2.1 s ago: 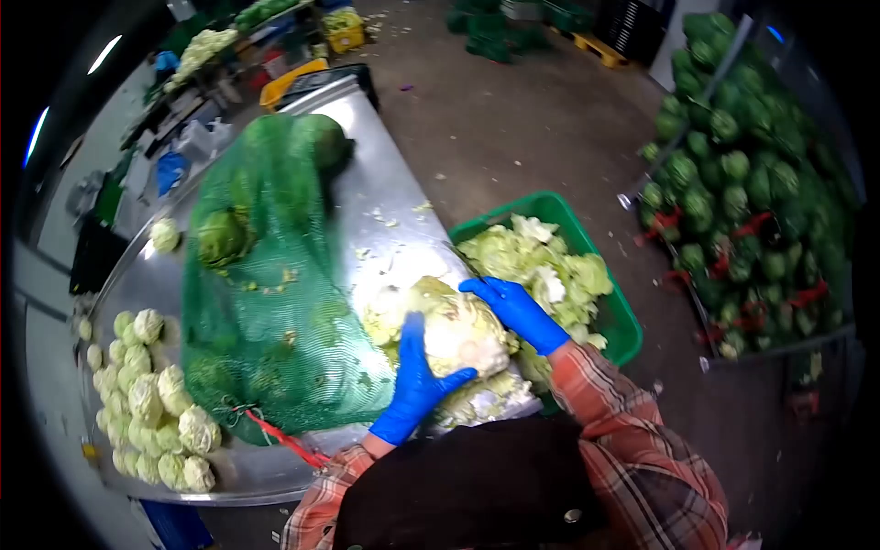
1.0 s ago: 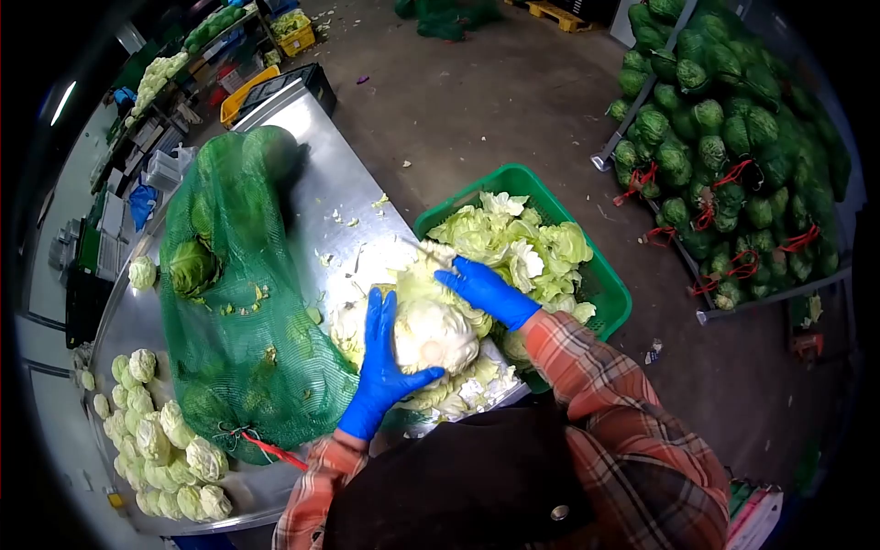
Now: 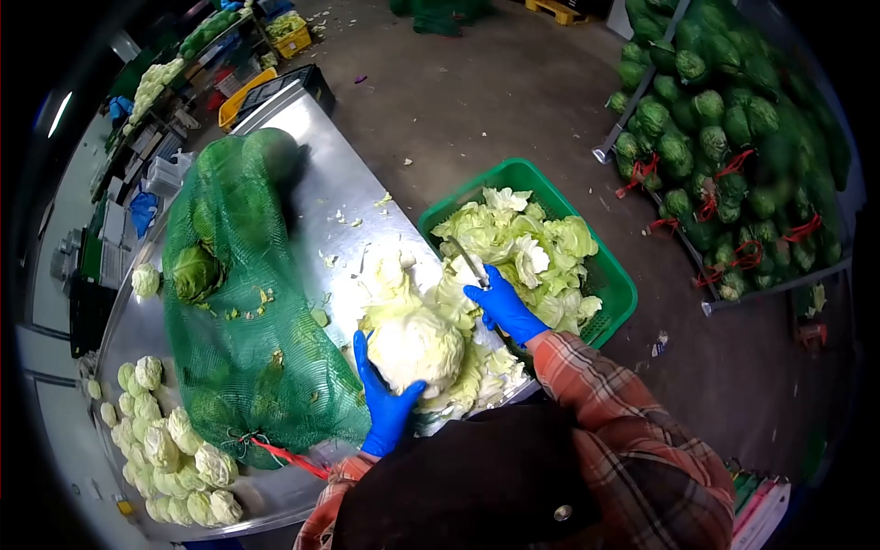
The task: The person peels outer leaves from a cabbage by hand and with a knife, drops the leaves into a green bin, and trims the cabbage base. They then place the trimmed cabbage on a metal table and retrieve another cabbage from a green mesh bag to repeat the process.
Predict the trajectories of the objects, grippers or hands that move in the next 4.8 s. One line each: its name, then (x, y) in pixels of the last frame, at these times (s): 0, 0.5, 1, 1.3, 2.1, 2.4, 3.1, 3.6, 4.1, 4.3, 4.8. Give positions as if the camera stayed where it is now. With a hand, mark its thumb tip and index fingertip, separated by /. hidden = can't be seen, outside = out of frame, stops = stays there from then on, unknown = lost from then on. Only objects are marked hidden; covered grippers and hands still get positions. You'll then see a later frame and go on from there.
pale cabbage head: (417, 351) (419, 326) (408, 326) (418, 315) (421, 349) (419, 324) (423, 333) (392, 365) (396, 375) (370, 390) (350, 374)
knife with wooden handle: (470, 265) (450, 287) (437, 267) (428, 270) (435, 256) (441, 282) (467, 280) (417, 295) (432, 292) (437, 291) (388, 307)
pile of loose cabbage leaves: (458, 344) (458, 344) (458, 344) (458, 344) (458, 344) (458, 344) (458, 344) (458, 344) (458, 344) (458, 344) (411, 327)
left hand: (426, 382)/(358, 338) (375, 347)/(356, 338) (427, 362)/(360, 310) (435, 347)/(371, 298) (435, 381)/(377, 324) (441, 346)/(367, 298) (442, 358)/(380, 318) (419, 382)/(345, 350) (426, 400)/(362, 359) (385, 424)/(326, 376) (344, 382)/(312, 357)
right hand: (470, 286)/(479, 272) (458, 318)/(452, 292) (441, 291)/(423, 279) (446, 296)/(442, 271) (435, 279)/(443, 267) (459, 313)/(471, 277) (455, 310)/(459, 296) (411, 335)/(431, 278) (428, 323)/(433, 300) (433, 319)/(443, 300) (393, 348)/(380, 327)

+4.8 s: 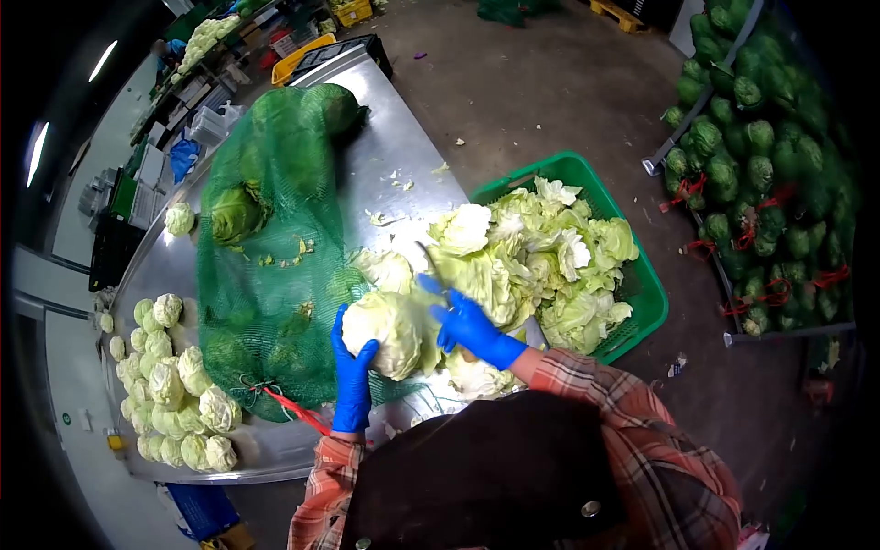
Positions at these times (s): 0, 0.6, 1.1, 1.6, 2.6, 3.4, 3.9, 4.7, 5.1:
pale cabbage head: (384, 333) (436, 324) (447, 298) (432, 312) (411, 315) (441, 345) (425, 336) (464, 318) (463, 308)
knife with wooden handle: (435, 271) (445, 280) (455, 288) (513, 239) (479, 262) (539, 261) (488, 290) (487, 276) (466, 292)
pile of loose cabbage leaves: (465, 286) (575, 245) stops
left hand: (377, 339)/(346, 310) (407, 337)/(451, 341) (459, 321)/(407, 268) (432, 340)/(398, 291) (392, 327)/(399, 315) (446, 380)/(399, 309) (390, 346)/(401, 324) (476, 359)/(423, 282) (483, 336)/(422, 275)
right hand: (433, 312)/(422, 290) (467, 323)/(461, 273) (472, 306)/(480, 254) (519, 252)/(517, 244) (475, 293)/(479, 277) (522, 282)/(514, 283) (483, 314)/(470, 309) (489, 308)/(486, 273) (486, 309)/(488, 267)

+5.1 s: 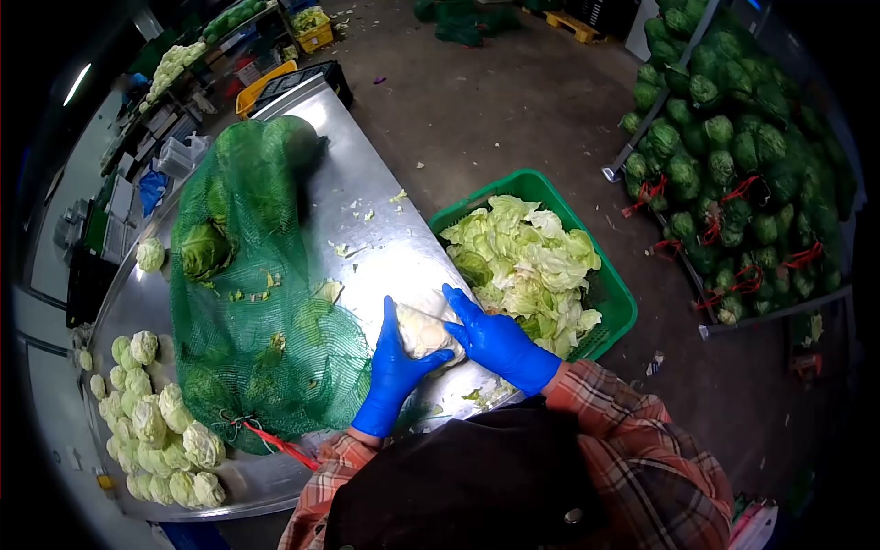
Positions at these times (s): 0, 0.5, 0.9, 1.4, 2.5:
pale cabbage head: (428, 331) (417, 337) (424, 332) (409, 360) (375, 366)
knife with wooden handle: (429, 316) (432, 315) (435, 314) (438, 312) (375, 336)
left hand: (450, 357)/(387, 303) (437, 363)/(372, 319) (441, 362)/(380, 324) (389, 361)/(381, 332) (350, 363)/(369, 341)
right hand: (450, 330)/(449, 290) (489, 294)/(507, 262) (457, 299)/(455, 281) (432, 347)/(426, 327) (391, 375)/(389, 307)

